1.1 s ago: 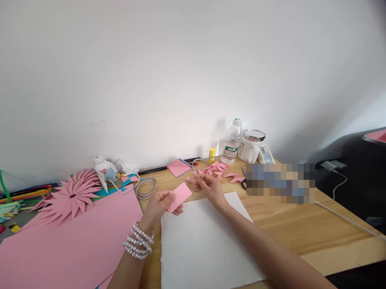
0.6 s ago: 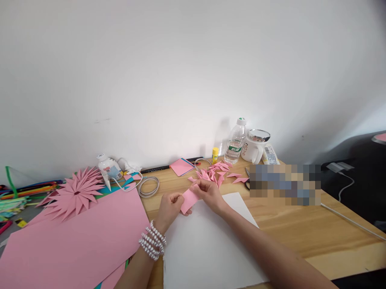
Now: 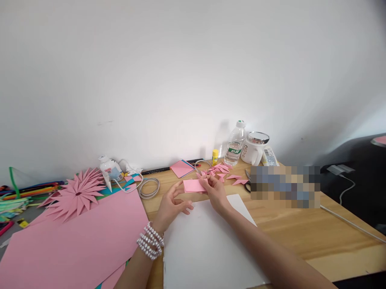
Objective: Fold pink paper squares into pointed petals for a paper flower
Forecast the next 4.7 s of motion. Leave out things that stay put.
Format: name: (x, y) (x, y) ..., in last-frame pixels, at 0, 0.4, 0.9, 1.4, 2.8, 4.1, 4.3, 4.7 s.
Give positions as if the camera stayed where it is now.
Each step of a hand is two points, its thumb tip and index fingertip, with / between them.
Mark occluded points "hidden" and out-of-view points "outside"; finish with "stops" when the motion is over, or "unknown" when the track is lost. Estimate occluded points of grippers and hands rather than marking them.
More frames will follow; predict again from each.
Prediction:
small pink paper square: (194, 185) (186, 191) (187, 194) (187, 195) (190, 199) (190, 203) (190, 205) (189, 207)
left hand: (191, 199)/(183, 182) (188, 194)/(186, 186) (181, 192)/(180, 182) (184, 195)/(185, 188) (187, 195)/(185, 193) (185, 193)/(187, 194) stops
right hand: (201, 180)/(201, 183) (191, 191)/(188, 187) (193, 185)/(197, 197) (192, 193)/(194, 195) (191, 195)/(191, 194) (189, 197)/(189, 197) (188, 199)/(188, 199) (186, 201)/(187, 202)

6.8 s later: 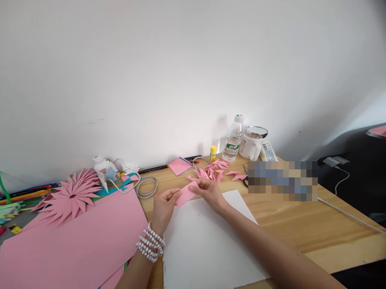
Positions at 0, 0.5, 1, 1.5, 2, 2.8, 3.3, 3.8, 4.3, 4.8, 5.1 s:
small pink paper square: (186, 193) (186, 194) (187, 197) (187, 197) (190, 202) (190, 198) (189, 201) (186, 196) stops
left hand: (182, 192)/(183, 190) (182, 192)/(184, 187) (184, 194)/(187, 192) (184, 194)/(187, 191) (185, 196)/(187, 193) (183, 194)/(184, 193) (183, 193)/(184, 191) (190, 197)/(189, 198) (185, 194)/(184, 198) (184, 195)/(183, 194) (182, 195)/(180, 199)
right hand: (191, 189)/(191, 191) (192, 188)/(191, 190) (189, 195)/(188, 190) (189, 194)/(188, 190) (188, 199)/(186, 194) (189, 196)/(187, 193) (189, 199)/(189, 198) (189, 193)/(187, 193) stops

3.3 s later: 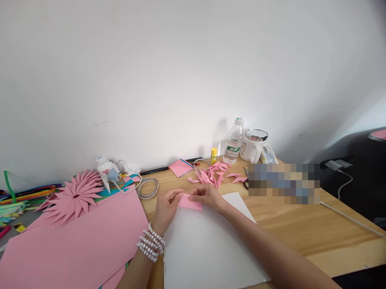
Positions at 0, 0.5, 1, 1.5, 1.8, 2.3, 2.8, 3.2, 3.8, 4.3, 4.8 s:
small pink paper square: (190, 202) (187, 198) (188, 197) (188, 197) (189, 198) (187, 199) (189, 195) (187, 194) (178, 189) (183, 194) (180, 194)
left hand: (184, 195)/(185, 193) (190, 198)/(190, 199) (186, 196)/(185, 199) (185, 196)/(184, 195) (183, 196)/(181, 200) (188, 199)/(182, 207) (188, 197)/(184, 203) (185, 195)/(183, 201) (178, 192)/(174, 196) (183, 197)/(178, 197) (180, 189)/(172, 182)
right hand: (190, 201)/(190, 199) (190, 194)/(188, 195) (190, 194)/(189, 194) (190, 194)/(189, 194) (190, 196)/(189, 195) (188, 198)/(189, 197) (191, 201)/(189, 187) (192, 200)/(190, 189) (196, 191)/(196, 184) (188, 195)/(188, 192) (185, 206)/(184, 197)

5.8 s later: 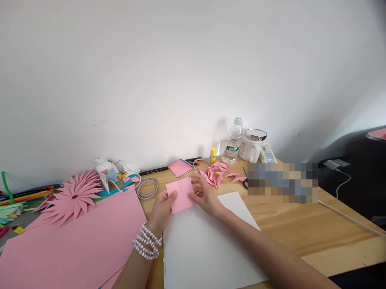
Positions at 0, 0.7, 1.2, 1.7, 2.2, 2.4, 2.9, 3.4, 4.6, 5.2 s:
small pink paper square: (180, 195) (185, 187) (186, 184) (192, 184) (189, 185) stops
left hand: (179, 191)/(182, 188) (186, 202)/(188, 187) (188, 202)/(190, 186) (186, 197)/(186, 189) (185, 195)/(185, 192) (187, 196)/(186, 194) (186, 194)/(185, 199) (187, 195)/(187, 194) stops
right hand: (191, 194)/(189, 180) (185, 204)/(187, 198) (185, 201)/(187, 197) (186, 199)/(189, 198) (185, 204)/(188, 198) (185, 203)/(191, 196) (186, 199)/(195, 171) (187, 199)/(190, 178) (185, 203)/(186, 190) (186, 201)/(188, 195)

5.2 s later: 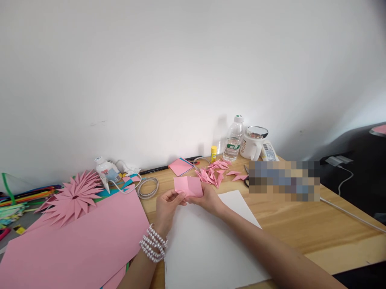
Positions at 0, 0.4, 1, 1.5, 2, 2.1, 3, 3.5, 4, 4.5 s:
right hand: (186, 200)/(188, 194) (185, 200)/(188, 194) (187, 202)/(190, 198) (190, 201)/(191, 198) (193, 202)/(190, 197) (194, 201)/(190, 197) (188, 203)/(187, 195) (190, 194)/(188, 191) (193, 186)/(193, 174) (187, 203)/(187, 198)

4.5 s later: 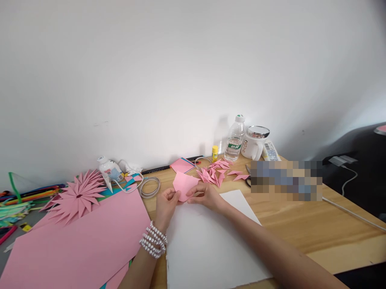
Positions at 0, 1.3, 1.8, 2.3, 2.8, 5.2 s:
left hand: (184, 192)/(184, 193) (191, 196)/(192, 194) (191, 197)/(194, 196) (193, 200)/(194, 198) (194, 200)/(195, 199) (191, 200)/(190, 201)
right hand: (188, 202)/(188, 197) (190, 197)/(192, 191) (191, 196)/(189, 189) stops

